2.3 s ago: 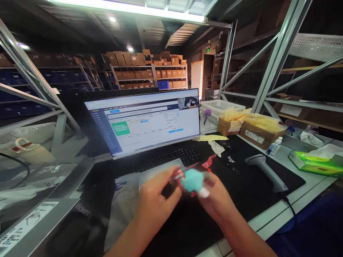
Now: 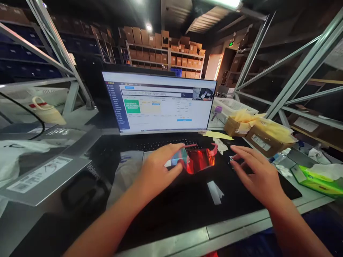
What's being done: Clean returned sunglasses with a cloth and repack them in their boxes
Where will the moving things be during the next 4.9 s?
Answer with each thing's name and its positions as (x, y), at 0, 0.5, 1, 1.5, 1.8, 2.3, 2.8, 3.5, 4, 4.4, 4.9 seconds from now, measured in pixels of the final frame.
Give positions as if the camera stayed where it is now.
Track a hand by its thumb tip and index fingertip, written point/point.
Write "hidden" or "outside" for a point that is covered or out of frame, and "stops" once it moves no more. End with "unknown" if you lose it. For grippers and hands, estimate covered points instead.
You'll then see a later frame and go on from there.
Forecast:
red mirrored sunglasses: (196, 159) (166, 130) (169, 135) (169, 137) (171, 140) (158, 124) (168, 137) (173, 151) (195, 125) (199, 134) (206, 145)
clear plastic temple sleeve: (215, 192) (213, 190) (223, 164) (215, 154) (208, 160) (194, 135) (171, 141) (172, 151) (194, 131) (198, 141) (203, 154)
white pouch with blue drawstring: (126, 175) (126, 175) (126, 175) (126, 175) (126, 175) (126, 175) (126, 175) (126, 175) (127, 157) (129, 150) (155, 181)
left hand: (178, 159)/(184, 145) (161, 141)/(161, 136) (159, 139)/(161, 135) (162, 141)/(163, 136) (165, 142)/(166, 138) (150, 132)/(154, 139) (157, 141)/(158, 143) (164, 158)/(169, 153) (138, 163)/(140, 161) (136, 163)/(134, 159) (149, 200)/(159, 189)
right hand: (239, 160)/(233, 150) (217, 194)/(214, 197) (221, 154)/(223, 156) (223, 154)/(220, 157) (217, 159)/(210, 158) (179, 153)/(178, 154) (172, 167)/(166, 166) (188, 150)/(183, 144) (211, 128)/(210, 127) unknown

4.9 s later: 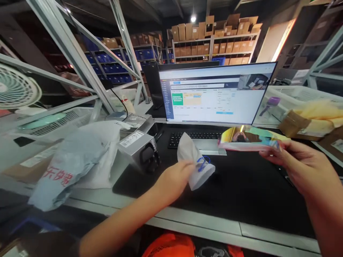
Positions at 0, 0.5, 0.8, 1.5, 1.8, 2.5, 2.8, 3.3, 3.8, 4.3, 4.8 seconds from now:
red mirrored sunglasses: (249, 139) (234, 196) (219, 200) (218, 176) (210, 180) (191, 188) (185, 182) (177, 176) (168, 184) (168, 190) hidden
clear plastic temple sleeve: (244, 147) (235, 191) (219, 190) hidden hidden hidden hidden hidden hidden hidden hidden
white pouch with blue drawstring: (194, 161) (191, 156) (187, 156) (186, 155) (185, 154) (176, 167) (169, 173) (164, 172) (158, 175) (158, 191) (152, 161)
left hand: (188, 174)/(196, 169) (195, 170)/(196, 177) (196, 169)/(197, 178) (191, 178)/(189, 183) (194, 170)/(191, 177) (173, 185)/(175, 195) (172, 190)/(174, 199) (165, 187)/(168, 198) (158, 186)/(159, 195) (172, 178)/(169, 178) (186, 171)/(184, 180)
right hand: (271, 147)/(267, 147) (259, 212)/(253, 206) (241, 210)/(230, 204) (229, 194)/(225, 191) (219, 204)/(214, 202) (211, 191)/(199, 190) (200, 181)/(193, 179) (191, 177)/(185, 181) (178, 179)/(173, 176) (179, 186)/(176, 184) (183, 176)/(173, 172)

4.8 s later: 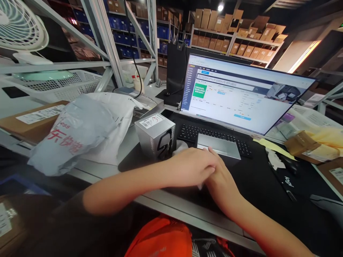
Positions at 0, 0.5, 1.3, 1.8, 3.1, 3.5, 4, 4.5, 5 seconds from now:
white pouch with blue drawstring: (182, 148) (193, 169) (201, 167) (220, 182) (204, 168) (196, 162) (189, 158) (186, 162) (184, 163)
left hand: (212, 166)/(209, 174) (170, 163)/(169, 161) (202, 161)/(199, 167) (229, 182)/(227, 190) (202, 198)/(203, 206) (188, 172)/(188, 184) (181, 169)/(180, 180) (181, 179)/(179, 185) (179, 186)/(174, 192)
right hand: (206, 170)/(196, 164) (212, 175)/(204, 178) (217, 180)/(206, 181) (228, 198)/(218, 197) (225, 182)/(220, 192) (203, 167)/(200, 162) (203, 151)/(195, 134) (198, 154)/(196, 155) (200, 140)/(199, 144)

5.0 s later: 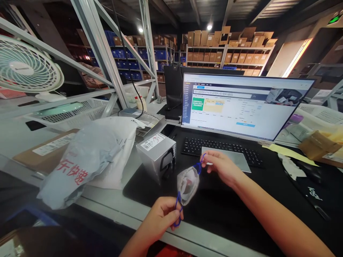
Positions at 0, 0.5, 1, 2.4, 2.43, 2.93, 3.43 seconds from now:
white pouch with blue drawstring: (188, 184) (195, 179) (210, 177) (213, 194) (213, 194) (212, 200) (214, 200)
black zippered glasses case: hidden hidden hidden (213, 220) (214, 220) (214, 220) (218, 214)
left hand: (185, 213)/(181, 219) (175, 246)/(154, 250) (187, 186)/(190, 192) (200, 218)/(209, 210) (201, 217)/(208, 210) (203, 219)/(206, 209) (208, 224)/(204, 208)
right hand: (202, 158)/(202, 161) (229, 142)/(235, 144) (306, 187)/(314, 200) (227, 204)/(215, 190) (228, 203)/(217, 191) (219, 212)/(206, 191) (226, 210)/(208, 190)

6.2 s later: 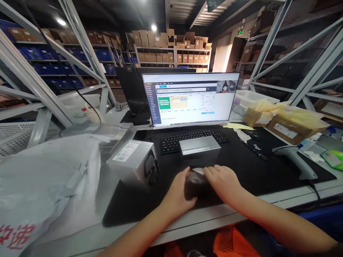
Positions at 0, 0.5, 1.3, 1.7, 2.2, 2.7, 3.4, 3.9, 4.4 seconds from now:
black zippered glasses case: (198, 184) (204, 188) (198, 180) (206, 186) (208, 193) (218, 188) (227, 182) (261, 167) (241, 169)
open silver box tray: (199, 146) (199, 146) (199, 146) (199, 146) (199, 146) (199, 146) (199, 146) (198, 144) (211, 174)
left hand: (192, 197)/(190, 167) (192, 199)/(192, 173) (178, 183)/(180, 184) (198, 183)/(191, 199) (206, 189)/(198, 180) (201, 202)/(198, 179) (205, 196)/(217, 167) (197, 160)/(193, 153) (203, 188)/(207, 191)
right hand: (212, 175)/(205, 174) (196, 177)/(204, 172) (213, 185)/(199, 164) (208, 199)/(191, 172) (195, 190)/(187, 181) (235, 165)/(227, 169) (234, 157)/(226, 153) (259, 178)/(266, 156) unknown

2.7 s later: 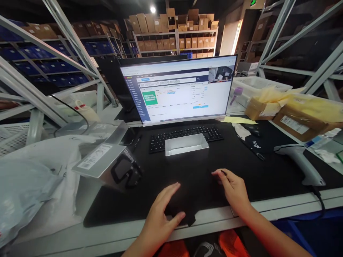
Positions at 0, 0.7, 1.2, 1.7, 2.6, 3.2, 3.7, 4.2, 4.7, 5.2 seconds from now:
black zippered glasses case: (194, 198) (204, 192) (244, 179) (223, 177) (197, 176) (196, 172) (208, 167) (220, 162) stops
open silver box tray: (186, 144) (186, 144) (186, 144) (195, 178) (201, 177) (204, 180) (193, 190) (190, 187) (188, 184) (191, 182)
left hand: (179, 208)/(178, 184) (182, 204)/(196, 173) (182, 162)/(178, 154) (181, 195)/(184, 198) (177, 198)/(174, 189) (185, 198)/(173, 161) (173, 215)/(162, 185) (172, 210)/(160, 178) (170, 211)/(158, 177) (172, 210)/(160, 177)
right hand: (219, 170)/(212, 173) (216, 163)/(209, 157) (244, 188)/(256, 162) unknown

